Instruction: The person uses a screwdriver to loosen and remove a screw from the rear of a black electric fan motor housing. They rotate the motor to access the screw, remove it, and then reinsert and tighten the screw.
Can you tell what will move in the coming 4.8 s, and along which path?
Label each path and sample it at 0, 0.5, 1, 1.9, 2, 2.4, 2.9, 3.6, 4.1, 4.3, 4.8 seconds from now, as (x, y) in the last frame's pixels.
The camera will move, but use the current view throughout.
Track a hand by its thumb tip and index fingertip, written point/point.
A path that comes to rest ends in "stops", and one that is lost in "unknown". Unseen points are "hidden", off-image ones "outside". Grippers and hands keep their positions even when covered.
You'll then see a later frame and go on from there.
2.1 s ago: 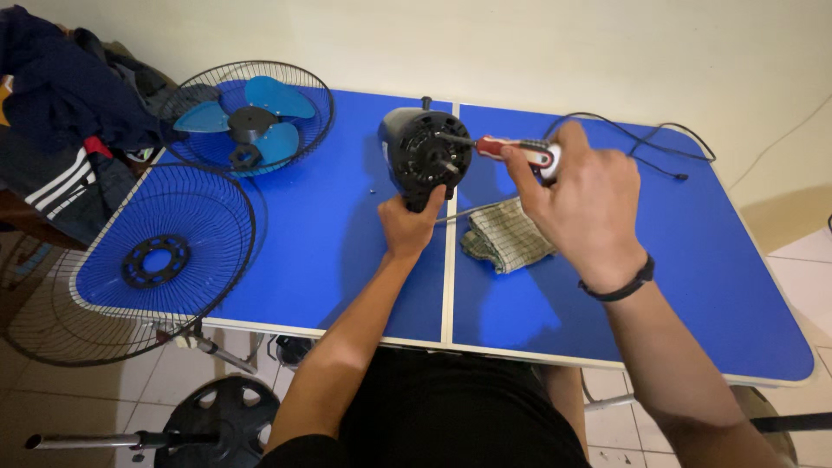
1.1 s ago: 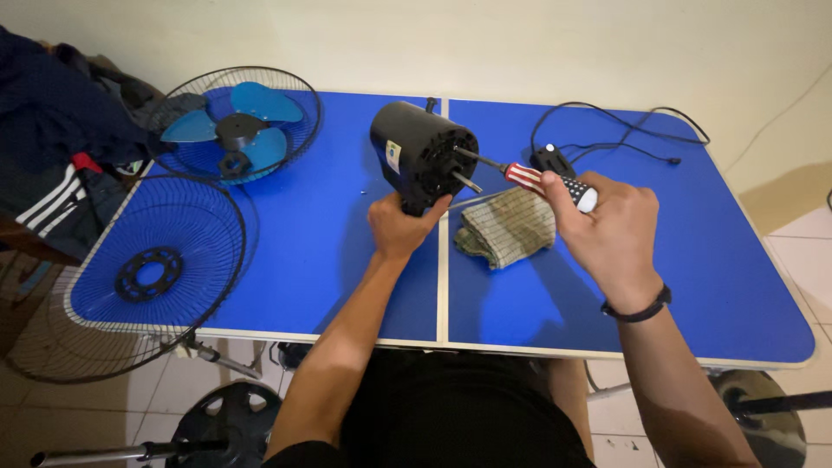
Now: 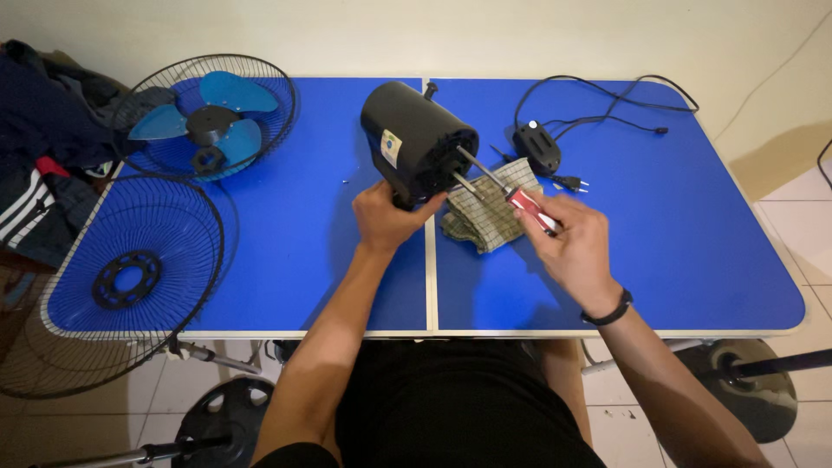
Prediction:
black fan motor housing: (417, 139) (415, 143) (417, 143) (421, 148) (422, 148) (420, 149) (439, 165) (433, 163) (432, 156) (418, 144) (391, 134)
screwdriver with American flag handle: (515, 196) (512, 195) (510, 190) (508, 196) (492, 185) (497, 199) (559, 237) (559, 237) (559, 237) (524, 220) (511, 184)
left hand: (443, 194)/(415, 185) (441, 193)/(412, 187) (441, 193)/(412, 186) (443, 200)/(411, 188) (443, 200)/(411, 187) (442, 199)/(408, 185) (450, 216)/(411, 204) (442, 212)/(410, 199) (435, 197)/(413, 188) (420, 184)/(399, 185) (403, 171)/(389, 177)
right hand: (517, 212)/(522, 193) (512, 203)/(520, 200) (504, 201)/(511, 195) (498, 199)/(508, 188) (498, 191)/(499, 189) (485, 196)/(498, 193) (485, 183)/(493, 193) (491, 190)/(493, 184) (487, 198)/(490, 186) (532, 231)/(554, 194) (530, 203)/(533, 185)

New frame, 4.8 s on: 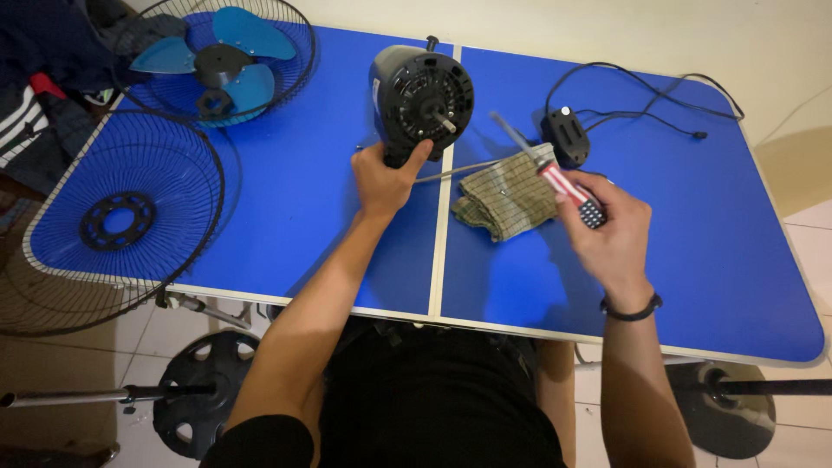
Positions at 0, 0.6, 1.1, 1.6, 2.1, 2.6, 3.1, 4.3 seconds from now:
black fan motor housing: (420, 100) (419, 102) (415, 103) (404, 100) (389, 99) (384, 94) stops
screwdriver with American flag handle: (551, 173) (510, 167) (508, 156) (498, 136) (489, 134) (485, 124) (483, 117) (468, 77)
left hand: (428, 143)/(412, 148) (428, 143)/(412, 148) (428, 144)/(410, 149) (424, 143)/(406, 147) (414, 141)/(402, 145) (404, 133)/(397, 157) stops
right hand: (562, 196)/(569, 177) (514, 185)/(526, 167) (513, 175)/(523, 150) (490, 139)/(525, 163) (474, 144)/(505, 148) (476, 129)/(514, 145) (481, 133)/(483, 95) (467, 89)/(519, 32)

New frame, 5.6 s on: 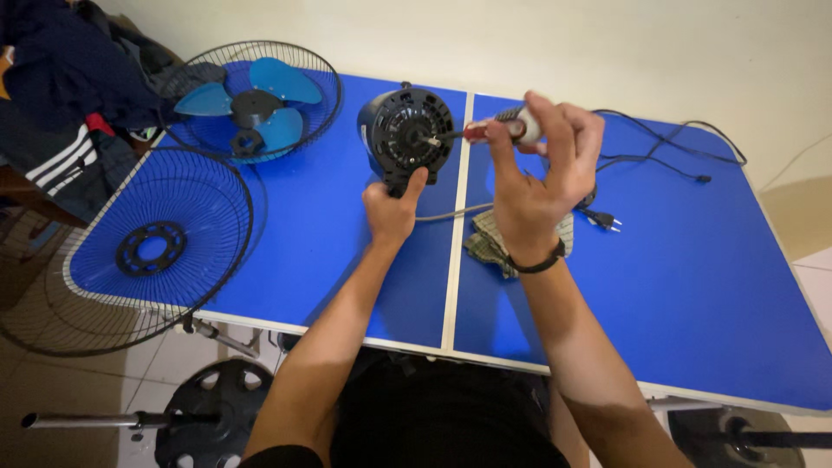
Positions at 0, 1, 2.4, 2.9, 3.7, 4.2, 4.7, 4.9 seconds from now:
black fan motor housing: (406, 134) (411, 136) (409, 138) (403, 131) (436, 145) stops
screwdriver with American flag handle: (486, 130) (498, 142) (496, 158) (502, 155) (527, 170) (499, 165) stops
left hand: (424, 171)/(416, 184) (430, 175)/(417, 186) (429, 175)/(418, 185) (424, 169)/(413, 188) (450, 185)/(436, 185) stops
right hand: (497, 123)/(534, 95) (519, 113)/(552, 94) (535, 123)/(555, 114) (522, 164)/(535, 147) (497, 159)/(505, 161) (471, 155)/(480, 155) (469, 165)/(480, 156) (470, 164)/(482, 158)

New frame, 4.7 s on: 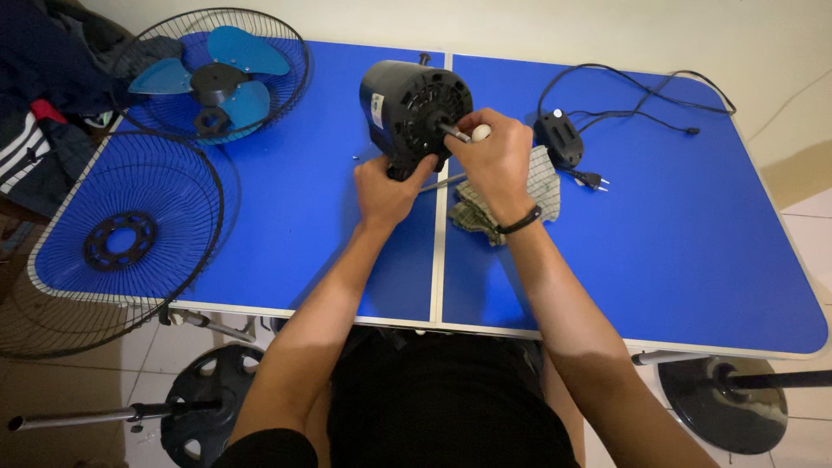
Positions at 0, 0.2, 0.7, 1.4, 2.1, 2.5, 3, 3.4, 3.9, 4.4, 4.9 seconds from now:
black fan motor housing: (413, 112) (414, 112) (414, 112) (414, 114) (418, 115) (411, 113) (418, 114) (425, 117) (446, 128) stops
screwdriver with American flag handle: (481, 134) (482, 137) (483, 139) (480, 132) (475, 134) (470, 131) (478, 137) (542, 197) (526, 185) (516, 183) (511, 190)
left hand: (432, 158)/(420, 157) (432, 157)/(418, 160) (431, 156)/(418, 158) (432, 158)/(417, 159) (431, 157)/(417, 159) (426, 154)/(409, 159) (427, 157)/(413, 159) (429, 155)/(412, 159) (444, 166)/(418, 180) (451, 179)/(419, 182) (451, 177)/(420, 181)
right hand: (450, 132)/(462, 122) (452, 131)/(465, 124) (455, 132)/(460, 124) (449, 132)/(462, 124) (452, 136)/(470, 121) (446, 130)/(458, 120) (455, 148)/(469, 139) (495, 191)/(509, 181) (521, 176)/(543, 147) (529, 197)/(547, 175) (521, 207)/(537, 189)

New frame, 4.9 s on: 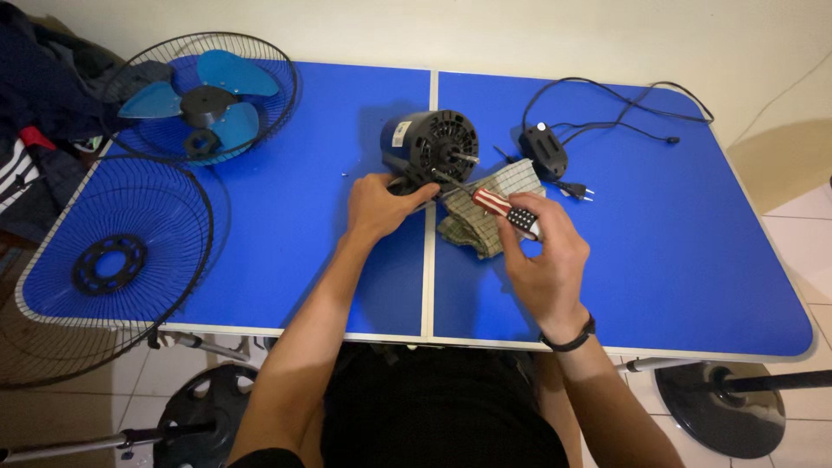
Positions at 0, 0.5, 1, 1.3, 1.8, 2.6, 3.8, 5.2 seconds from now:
black fan motor housing: (429, 148) (424, 149) (419, 142) (418, 144) (417, 142) (417, 144) (389, 123) (386, 125)
screwdriver with American flag handle: (490, 202) (492, 207) (486, 202) (486, 198) (481, 191) (480, 176) (434, 201) (419, 201)
left hand: (435, 190)/(405, 194) (435, 195)/(407, 190) (435, 193)/(409, 186) (434, 190)/(406, 186) (430, 186)/(404, 185) (428, 182)/(402, 184) (400, 166)/(391, 175) (391, 166)/(387, 179)
right hand: (500, 218)/(515, 200) (500, 208)/(513, 204) (491, 218)/(505, 202) (493, 222)/(504, 191) (487, 217)/(509, 174) (484, 185)/(507, 156) (432, 212)/(452, 189) (420, 226)/(436, 194)

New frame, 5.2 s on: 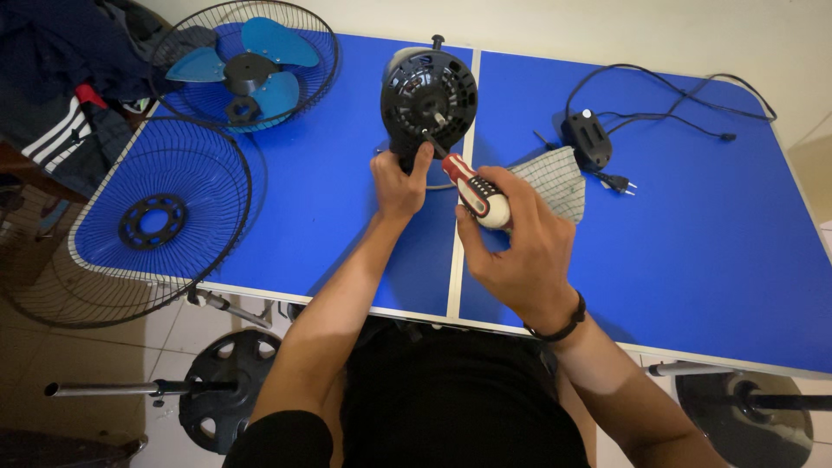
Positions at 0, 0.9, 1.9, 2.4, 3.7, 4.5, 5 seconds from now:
black fan motor housing: (428, 100) (407, 97) (406, 96) (415, 97) (415, 97) (458, 78) (476, 88)
screwdriver with American flag handle: (464, 178) (460, 177) (456, 165) (464, 168) (488, 150) (521, 177) (561, 189)
left hand: (430, 143)/(424, 157) (430, 138)/(423, 149) (415, 135)/(418, 157) (422, 137)/(419, 159) (430, 138)/(421, 154) (480, 145)/(451, 135) (489, 156)/(454, 136)
right hand: (461, 205)/(483, 172) (461, 202)/(480, 175) (469, 196)/(480, 161) (454, 199)/(502, 152) (490, 162)/(517, 131) (527, 188)/(526, 195) (553, 197)/(571, 184)

